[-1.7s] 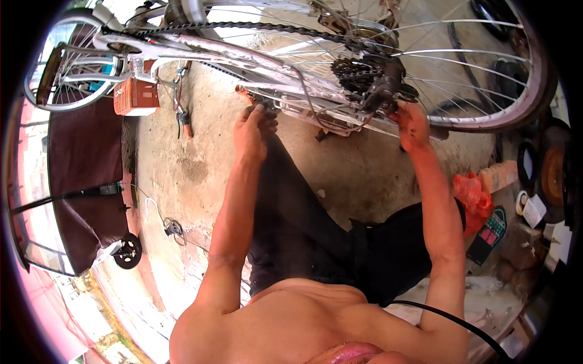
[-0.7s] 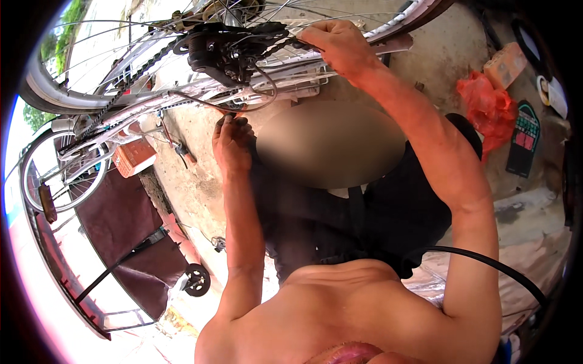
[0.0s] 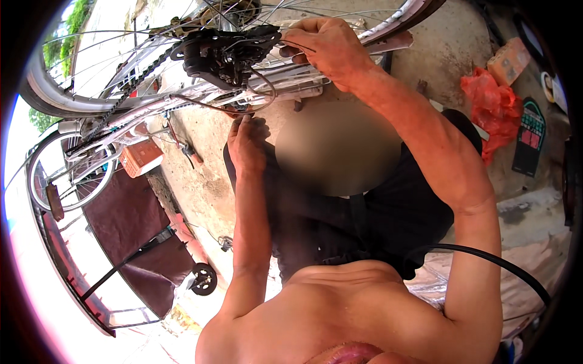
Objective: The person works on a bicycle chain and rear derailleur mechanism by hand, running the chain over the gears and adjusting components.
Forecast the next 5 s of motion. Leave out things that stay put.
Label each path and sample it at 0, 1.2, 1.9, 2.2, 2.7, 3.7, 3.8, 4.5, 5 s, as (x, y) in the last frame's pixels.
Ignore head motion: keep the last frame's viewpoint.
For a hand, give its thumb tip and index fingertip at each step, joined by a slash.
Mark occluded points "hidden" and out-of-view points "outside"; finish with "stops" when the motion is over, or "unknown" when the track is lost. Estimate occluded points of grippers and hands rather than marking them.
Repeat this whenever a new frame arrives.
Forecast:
black rear derailleur: (221, 58) (225, 58) (231, 56) (239, 53) (267, 43) (266, 41) (271, 35) (312, 28) (323, 26)
left hand: (245, 116)/(250, 114) (261, 115)/(265, 111) (265, 115)/(270, 110) (264, 112)/(270, 110) (198, 114)/(199, 110) (167, 111)/(167, 106) (170, 110)/(170, 104) (204, 90)/(203, 85) (210, 86)/(210, 79)
right hand: (282, 34)/(284, 45) (279, 36)/(275, 44) (287, 35)/(280, 41) (291, 35)/(285, 38) (314, 39)/(311, 38) (313, 42)/(313, 46) (317, 43)/(318, 45) (322, 49)/(322, 51) (320, 47)/(320, 51)

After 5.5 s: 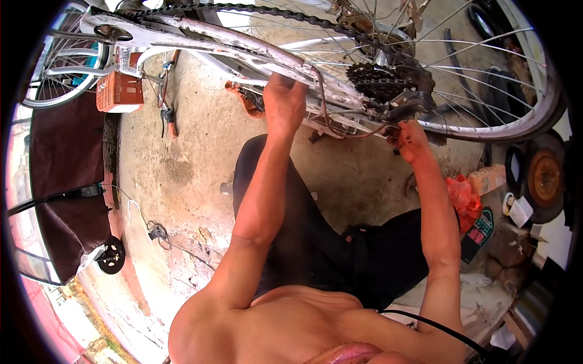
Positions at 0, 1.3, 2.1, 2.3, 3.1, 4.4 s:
black rear derailleur: (410, 102) (407, 104) (407, 104) (406, 104) (422, 111) (406, 91)
left hand: (302, 76)/(299, 73) (303, 85)/(307, 80) (302, 85)/(306, 80) (303, 86)/(307, 81) (318, 83)/(316, 76) (315, 73)/(304, 67)
right hand: (394, 114)/(391, 116) (389, 117)/(383, 111) (390, 116)/(384, 115) (390, 115)/(384, 114) (474, 118)/(468, 101) (433, 99)/(407, 59)

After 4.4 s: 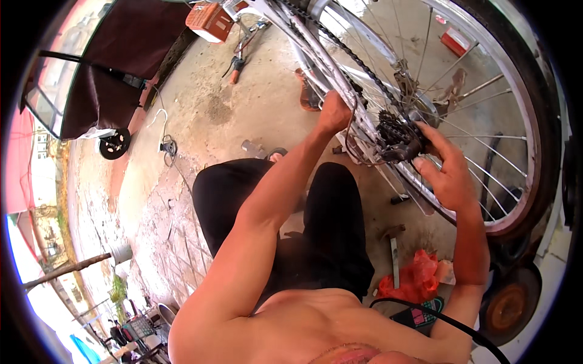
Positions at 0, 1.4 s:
right hand: (420, 161)/(419, 126) (409, 115)/(401, 110)

